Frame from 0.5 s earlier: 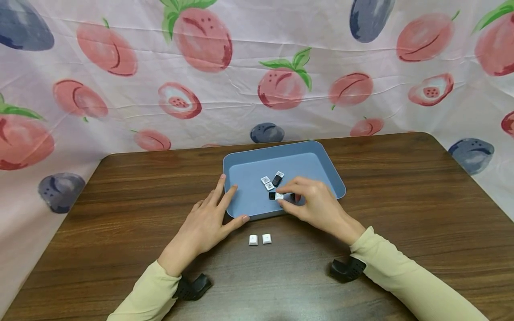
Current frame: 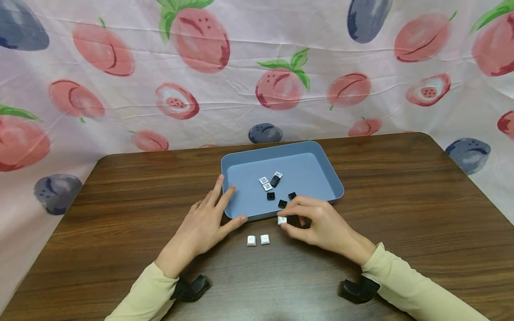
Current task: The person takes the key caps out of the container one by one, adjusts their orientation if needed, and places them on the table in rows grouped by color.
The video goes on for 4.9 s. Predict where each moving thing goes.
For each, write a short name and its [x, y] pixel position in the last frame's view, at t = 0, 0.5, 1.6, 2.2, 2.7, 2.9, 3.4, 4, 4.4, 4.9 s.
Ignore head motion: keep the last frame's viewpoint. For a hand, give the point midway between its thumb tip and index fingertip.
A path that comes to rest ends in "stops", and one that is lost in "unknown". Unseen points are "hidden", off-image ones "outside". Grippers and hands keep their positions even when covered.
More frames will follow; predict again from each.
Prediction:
white key cap: [282, 220] [282, 233] [280, 237] stops
white key cap: [278, 175] [278, 175] [278, 175] [278, 175] [278, 175] [279, 174] [280, 175] [288, 183] [291, 180] [295, 170]
right hand: [271, 221] [272, 234] [268, 236] [278, 201] [272, 180] [272, 177] [274, 178] [277, 182] [277, 179] [283, 171]

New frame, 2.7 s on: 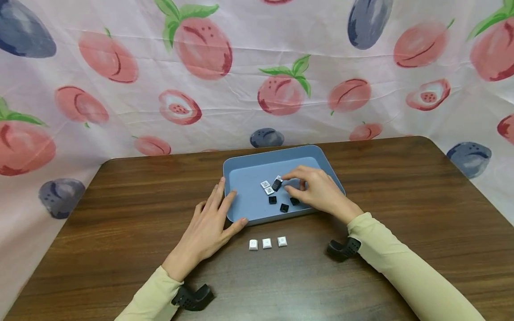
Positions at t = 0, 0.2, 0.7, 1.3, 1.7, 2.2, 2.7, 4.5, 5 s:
white key cap: [279, 178] [281, 178] [282, 179] [290, 186] [292, 184] [296, 174] [295, 183] [298, 238] [299, 239]
right hand: [274, 184] [274, 181] [275, 182] [279, 186] [278, 182] [284, 175] [283, 184] [287, 239] [286, 229]

